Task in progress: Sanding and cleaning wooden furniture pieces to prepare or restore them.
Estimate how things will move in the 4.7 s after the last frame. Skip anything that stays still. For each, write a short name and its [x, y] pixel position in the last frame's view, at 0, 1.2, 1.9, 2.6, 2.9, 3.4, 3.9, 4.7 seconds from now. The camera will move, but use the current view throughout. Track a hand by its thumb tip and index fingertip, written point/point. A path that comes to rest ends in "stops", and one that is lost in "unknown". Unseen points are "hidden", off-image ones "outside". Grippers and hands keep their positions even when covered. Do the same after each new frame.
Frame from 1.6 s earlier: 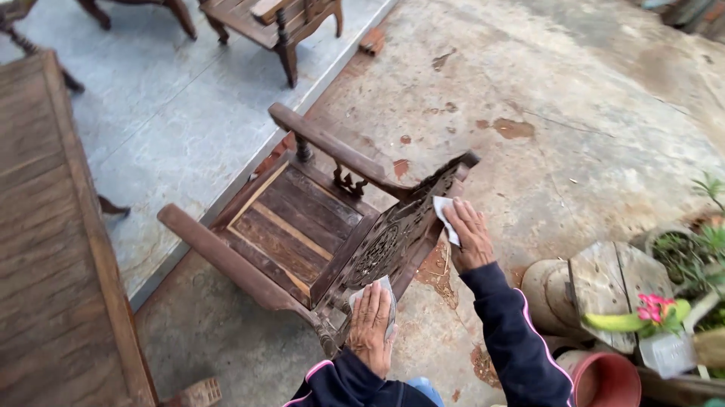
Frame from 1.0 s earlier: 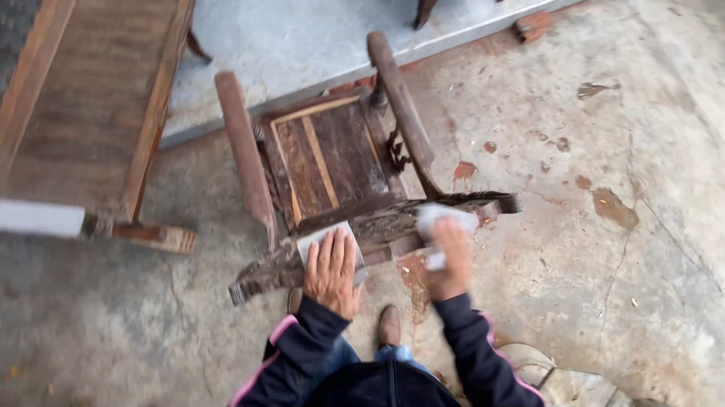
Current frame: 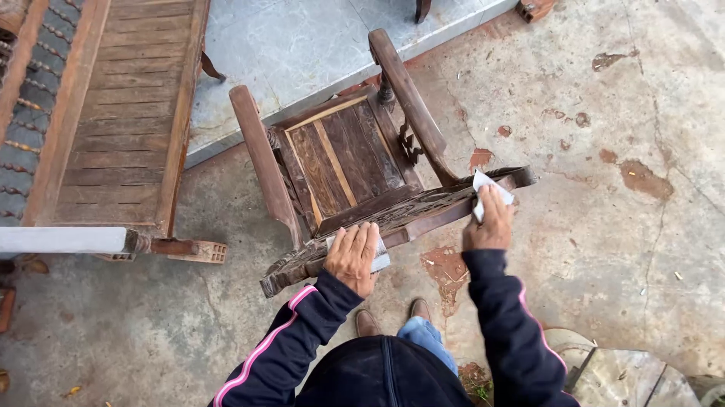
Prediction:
folded grey-white sandpaper: [362, 249] [363, 252] [381, 238] [384, 239] [342, 260] [324, 257] [364, 249] [340, 270]
grey-white sandpaper sheet: [489, 193] [469, 219] [479, 221] [471, 224] [475, 219] [472, 222] [473, 227] [401, 256]
left hand: [377, 270]/[375, 225] [371, 271]/[374, 228] [409, 261]/[404, 229] [420, 257]/[404, 230] [379, 279]/[374, 252] [372, 271]/[356, 250] [385, 271]/[374, 246] [354, 287]/[345, 250]
right hand: [468, 226]/[467, 199] [465, 246]/[465, 214] [469, 250]/[468, 220] [463, 248]/[458, 219] [466, 245]/[461, 218] [462, 242]/[463, 219] [461, 244]/[462, 222] [404, 296]/[388, 258]

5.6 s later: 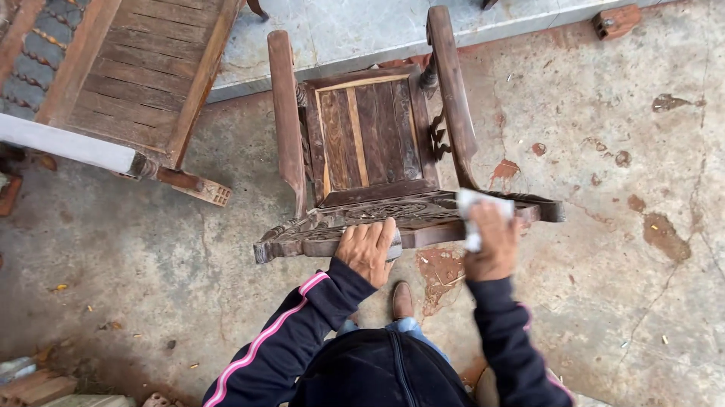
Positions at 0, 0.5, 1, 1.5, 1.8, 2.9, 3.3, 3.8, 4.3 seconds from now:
folded grey-white sandpaper: [383, 241] [381, 241] [378, 242] [383, 243] [382, 246] [338, 214] [361, 218] [380, 222] [373, 222]
grey-white sandpaper sheet: [484, 214] [476, 222] [443, 237] [497, 220] [489, 222] [476, 237] [474, 233] stops
left hand: [390, 258]/[389, 215] [387, 257]/[387, 215] [388, 260]/[387, 217] [389, 263]/[389, 221] [388, 262]/[388, 221] [380, 227]/[354, 205] [406, 223]/[383, 209] [406, 222]/[385, 211] [396, 229]/[382, 214]
right hand: [471, 235]/[466, 209] [457, 249]/[464, 221] [458, 259]/[452, 228] [477, 241]/[477, 218] [477, 247]/[477, 221] [472, 248]/[474, 227] [472, 244]/[473, 222] [474, 240]/[472, 219] [477, 237]/[472, 215]

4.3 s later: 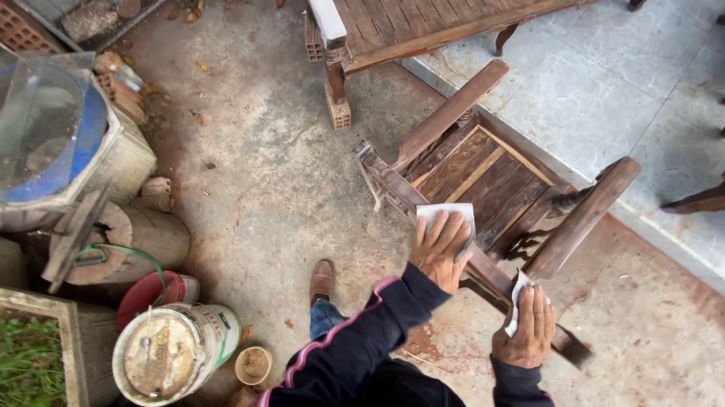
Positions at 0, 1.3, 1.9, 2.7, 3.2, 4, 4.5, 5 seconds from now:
folded grey-white sandpaper: [445, 225] [408, 241] [332, 202] [331, 192] [335, 191] [337, 191] [397, 231] [398, 243]
grey-white sandpaper sheet: [520, 297] outside [398, 279] [381, 233] [407, 237] [399, 235] [470, 284] [481, 263]
left hand: [459, 245]/[457, 225] [429, 265]/[422, 236] [352, 224]/[347, 190] [334, 210]/[344, 172] [335, 207]/[351, 173] [343, 201]/[356, 173] [399, 253]/[427, 228] [390, 257]/[422, 229]
right hand: [518, 306]/[530, 287] [519, 400]/[524, 387] [398, 300]/[395, 274] [375, 255]/[386, 226] [399, 252]/[416, 236] [397, 258]/[411, 232] [456, 292]/[474, 279] [464, 292]/[480, 268]

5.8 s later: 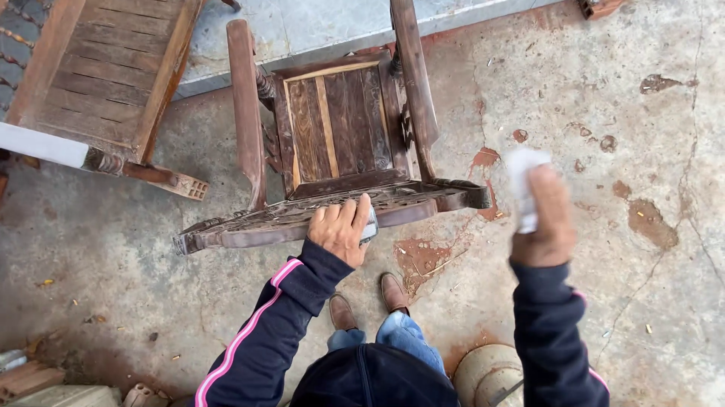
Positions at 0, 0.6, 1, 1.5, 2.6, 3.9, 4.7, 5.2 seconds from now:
folded grey-white sandpaper: [361, 223] [367, 226] [395, 213] [449, 218] [310, 224] [305, 220] stops
grey-white sandpaper sheet: [527, 184] [478, 191] [529, 204] [512, 201] [463, 208] [388, 208] [383, 199] [402, 224]
left hand: [366, 240]/[365, 195] [373, 243]/[370, 198] [428, 231]/[426, 196] [455, 250]/[461, 221] [338, 246]/[329, 216] [318, 223]/[305, 196] stops
right hand: [519, 210]/[516, 176] [476, 217]/[470, 189] [513, 222]/[513, 199] [514, 218]/[518, 191] [451, 236]/[443, 210] [401, 240]/[384, 207] [395, 238]/[377, 201] [400, 246]/[388, 212]

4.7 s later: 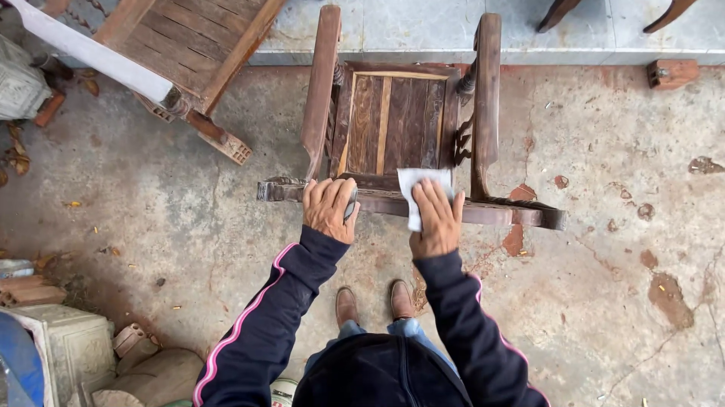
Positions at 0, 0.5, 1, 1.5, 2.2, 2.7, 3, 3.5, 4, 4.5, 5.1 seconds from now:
folded grey-white sandpaper: [346, 200] [344, 200] [349, 199] [350, 200] [343, 198] [351, 203] [348, 202] [348, 204] [350, 206] [338, 198] [395, 211]
grey-white sandpaper sheet: [424, 192] [440, 221] [446, 198] [458, 210] [507, 203] [446, 222] [499, 214] [433, 220] [458, 218] [505, 228] [525, 227]
left hand: [356, 205]/[351, 180] [355, 204]/[348, 179] [359, 203]/[353, 177] [360, 204]/[353, 178] [353, 204]/[345, 178] [360, 209]/[353, 183] [358, 208]/[351, 183] [359, 212]/[352, 185] [359, 216]/[352, 189] [369, 214]/[357, 184] [410, 241]/[408, 206]
right hand: [429, 233]/[418, 194] [433, 242]/[429, 207] [444, 236]/[438, 198] [452, 244]/[445, 205] [482, 233]/[488, 203] [461, 246]/[455, 218] [483, 240]/[487, 210] [441, 248]/[434, 218] [458, 251]/[448, 217] [494, 249]/[493, 226] [512, 239]/[517, 224]

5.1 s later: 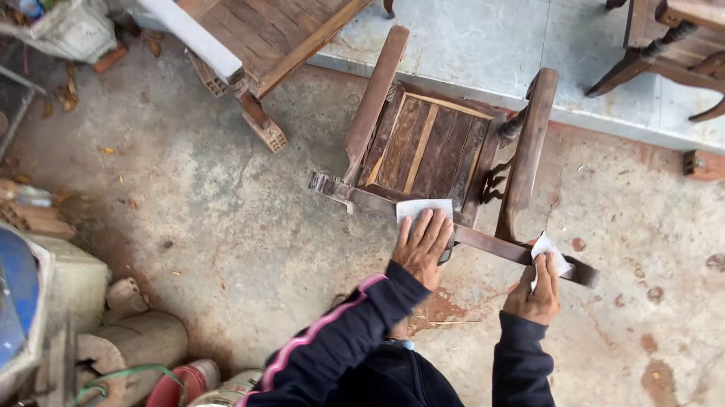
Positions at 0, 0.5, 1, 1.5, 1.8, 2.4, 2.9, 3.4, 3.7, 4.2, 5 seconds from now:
folded grey-white sandpaper: [425, 220] [317, 171] [322, 173] [322, 171] [321, 172] [326, 175] [324, 176] [322, 170] [321, 173] [327, 171] [319, 173]
grey-white sandpaper sheet: [548, 257] [376, 204] [361, 193] [356, 187] [378, 206] [412, 219] [436, 223] [407, 209] [405, 209] [426, 214] [385, 206]
left hand: [433, 251]/[441, 218] [330, 177]/[320, 151] [323, 187]/[327, 154] [326, 189]/[331, 156] [323, 186]/[329, 156] [327, 186]/[333, 154] [326, 186]/[332, 155] [323, 185]/[330, 153] [322, 185]/[330, 154] [323, 186]/[333, 153] [320, 187]/[327, 155]
right hand: [533, 266]/[541, 253] [381, 223]/[366, 200] [363, 215]/[347, 196] [355, 209]/[344, 188] [377, 223]/[361, 199] [417, 236]/[398, 217] [435, 242]/[418, 217] [417, 235]/[400, 211] [417, 231]/[402, 202] [432, 237]/[424, 209] [382, 227]/[370, 202]

